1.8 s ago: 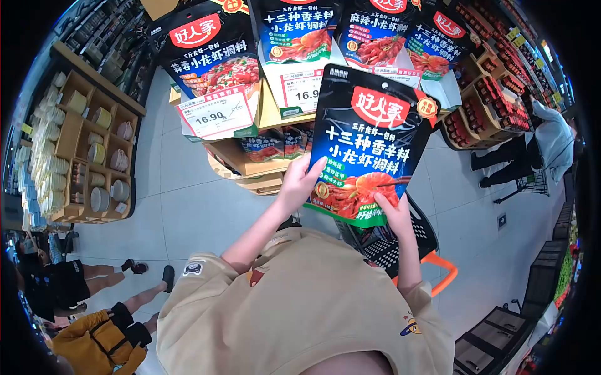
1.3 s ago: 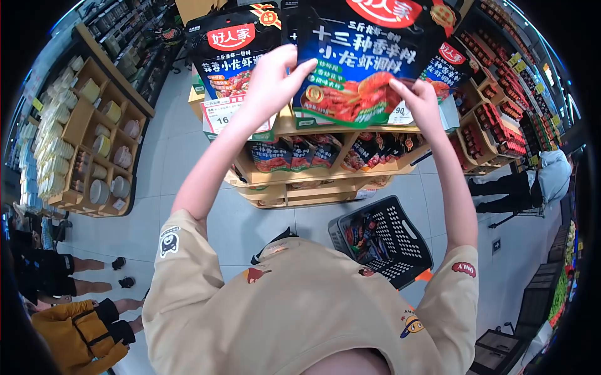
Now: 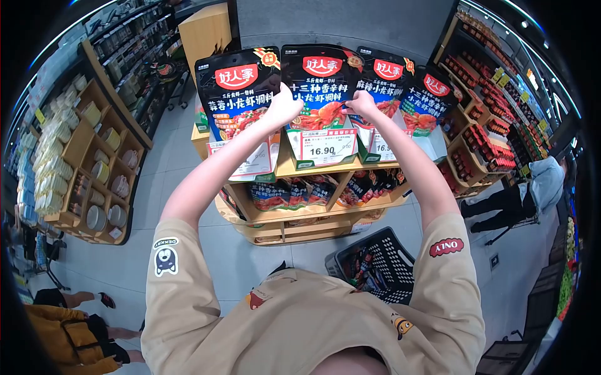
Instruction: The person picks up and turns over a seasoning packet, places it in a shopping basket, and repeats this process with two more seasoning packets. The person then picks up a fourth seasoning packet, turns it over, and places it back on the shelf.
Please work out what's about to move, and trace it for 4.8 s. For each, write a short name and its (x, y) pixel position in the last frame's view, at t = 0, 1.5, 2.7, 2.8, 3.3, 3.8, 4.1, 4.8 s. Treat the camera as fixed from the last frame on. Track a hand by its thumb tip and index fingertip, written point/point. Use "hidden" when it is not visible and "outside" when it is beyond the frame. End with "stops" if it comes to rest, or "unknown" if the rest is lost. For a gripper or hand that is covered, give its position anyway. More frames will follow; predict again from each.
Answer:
spicy crayfish seasoning packet with red trim: hidden (381, 264) (364, 266) (365, 266) (392, 266) (432, 271) (406, 265) (374, 235)
black shopping basket with orange handle: (374, 267) (410, 275) (374, 280) (381, 275) (419, 266) (399, 268) stops
left hand: (298, 100)/(286, 85) (334, 261)/(334, 260) (355, 265)/(355, 266) (356, 265)/(356, 266) (380, 264)/(380, 266) (420, 268)/(422, 271) (428, 236)/(432, 236) (345, 252)/(347, 251)
right hand: (345, 101)/(350, 104) (435, 318)/(437, 312) (431, 338)/(431, 334) (433, 330)/(432, 327) (436, 319)/(435, 313) (415, 297)/(429, 284) (403, 284)/(403, 275) (379, 256)/(377, 253)

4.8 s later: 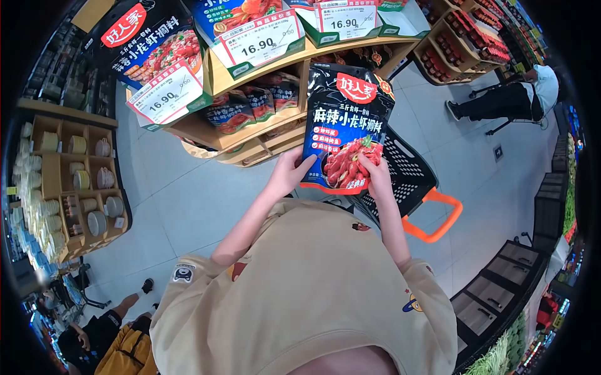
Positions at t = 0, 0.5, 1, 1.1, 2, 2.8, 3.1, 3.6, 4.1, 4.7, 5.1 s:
spicy crayfish seasoning packet with red trim: (347, 129) (259, 137) (242, 127) (281, 141) (327, 112) outside outside outside outside stops
black shopping basket with orange handle: (402, 178) (402, 178) (402, 178) (402, 178) (402, 178) (402, 178) (402, 178) (402, 178) (402, 178) (402, 178) (389, 172)
left hand: (315, 157)/(318, 155) (274, 135)/(291, 134) (262, 134)/(283, 141) (273, 144)/(286, 144) (280, 132)/(283, 134) outside outside outside outside (280, 174)/(283, 168) (249, 196)/(249, 198)
right hand: (361, 155)/(358, 150) (314, 206)/(284, 178) (291, 195)/(272, 171) (294, 181)/(292, 151) (343, 142)/(340, 139) outside outside outside outside (413, 166)/(412, 159) (434, 231)/(442, 226)

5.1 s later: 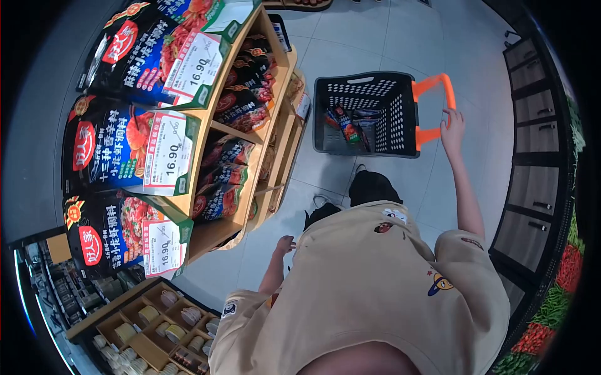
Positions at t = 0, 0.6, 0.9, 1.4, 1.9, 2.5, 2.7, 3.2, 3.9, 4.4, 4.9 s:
garlic crayfish seasoning packet with orange trim: hidden hidden hidden (369, 126) (366, 128) (381, 107) (379, 112) (347, 103) (309, 153) (291, 169) (247, 186)
black shopping basket with orange handle: (366, 114) (382, 98) (383, 93) (375, 99) (375, 101) (372, 111) (384, 111) stops
left hand: (293, 236)/(295, 237) (328, 163)/(330, 163) (351, 148)/(351, 148) (369, 131)/(364, 136) (368, 133)/(367, 140) (381, 104)/(386, 116) (380, 101)/(388, 116) (356, 86)/(372, 77) (286, 200)/(292, 187) (270, 216)/(277, 205) (244, 242)/(249, 232)
right hand: (445, 122)/(447, 111) (446, 111)/(444, 101) (448, 110)/(445, 102) (450, 117)/(450, 111) (449, 115)/(448, 109) (447, 109)/(447, 99) (425, 121)/(427, 99) (371, 130)/(366, 125) (346, 170)/(336, 157) (327, 184)/(321, 170) (295, 196)/(287, 181)

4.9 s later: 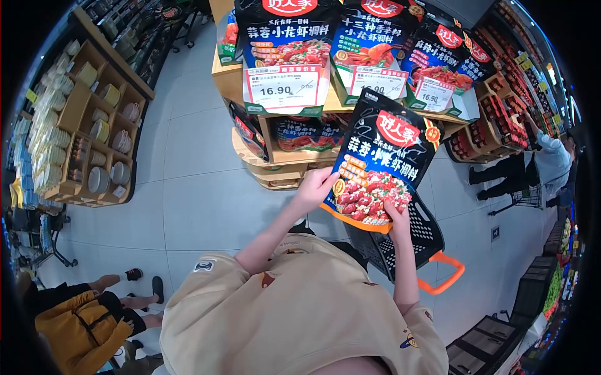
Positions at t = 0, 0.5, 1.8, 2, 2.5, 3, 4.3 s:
garlic crayfish seasoning packet with orange trim: (380, 161) (357, 39) (286, 39) stops
black shopping basket with orange handle: (408, 239) (408, 239) (408, 239) (408, 239) (408, 239) (405, 232) (409, 227)
left hand: (337, 173)/(341, 175) (275, 62)/(265, 65) (230, 55)/(233, 48) (212, 97)/(215, 87) (240, 266)/(237, 266) (331, 202)/(331, 204) (394, 224)/(387, 227)
right hand: (386, 202)/(388, 191) (371, 73)/(370, 69) (342, 59)/(340, 51) (375, 82)/(367, 71) (411, 224)/(410, 217) (455, 279)/(460, 273) (447, 284)/(451, 279)

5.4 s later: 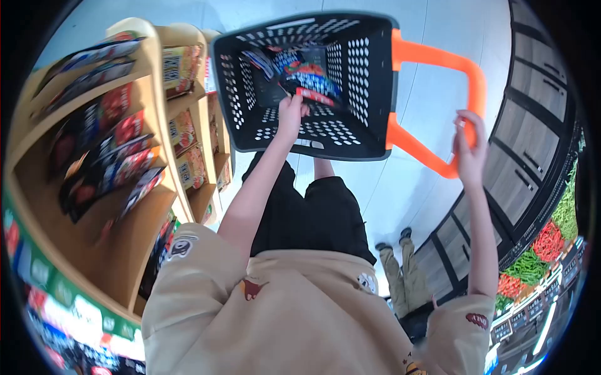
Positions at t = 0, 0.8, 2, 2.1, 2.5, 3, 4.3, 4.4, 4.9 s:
thirteen-spice crayfish seasoning packet with green trim: (308, 84) (256, 319) (235, 320) (235, 320) (231, 332) (246, 332) (247, 337) (248, 329) (200, 361)
black shopping basket with orange handle: (305, 86) (306, 112) stops
left hand: (301, 94)/(301, 103) outside (255, 346)/(251, 340) (255, 346)/(250, 339) (261, 339)/(251, 323) (262, 352)/(254, 347) (271, 346)/(258, 332) (269, 341)/(258, 323) (226, 369)/(226, 363)
right hand: (460, 126)/(458, 114) (303, 347)/(248, 350) (273, 340)/(267, 333) (272, 338)/(266, 332) (284, 361)/(275, 358) (283, 369)/(273, 369) (281, 356)/(276, 350) (278, 349)/(273, 342) outside/(220, 371)

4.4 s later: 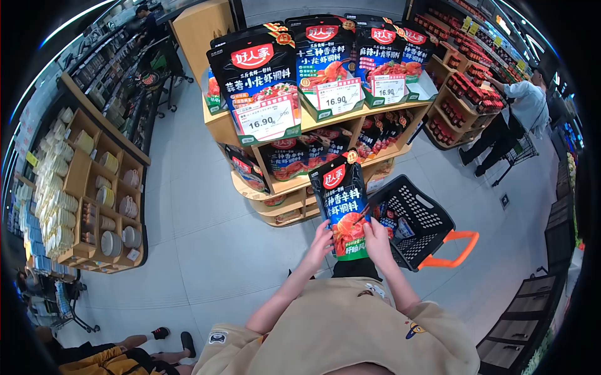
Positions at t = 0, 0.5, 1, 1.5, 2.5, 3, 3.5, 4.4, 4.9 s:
thirteen-spice crayfish seasoning packet with green trim: (344, 206) (352, 145) (346, 34) (331, 43) (330, 64) (330, 64) (330, 64) (330, 64) hidden
left hand: (330, 231)/(328, 222) (329, 169)/(330, 173) (313, 48)/(311, 55) (305, 56)/(303, 62) (344, 109)/(345, 103) (290, 260)/(290, 257) (292, 278)/(290, 279) (385, 213)/(384, 215) (382, 215)/(374, 216)
right hand: (366, 225)/(362, 222) (390, 163)/(381, 160) (372, 50)/(378, 56) (352, 56)/(355, 62) (370, 72)/(368, 61) (405, 199)/(404, 191) (467, 247)/(473, 238) (468, 244)/(466, 241) (467, 251)/(464, 247)

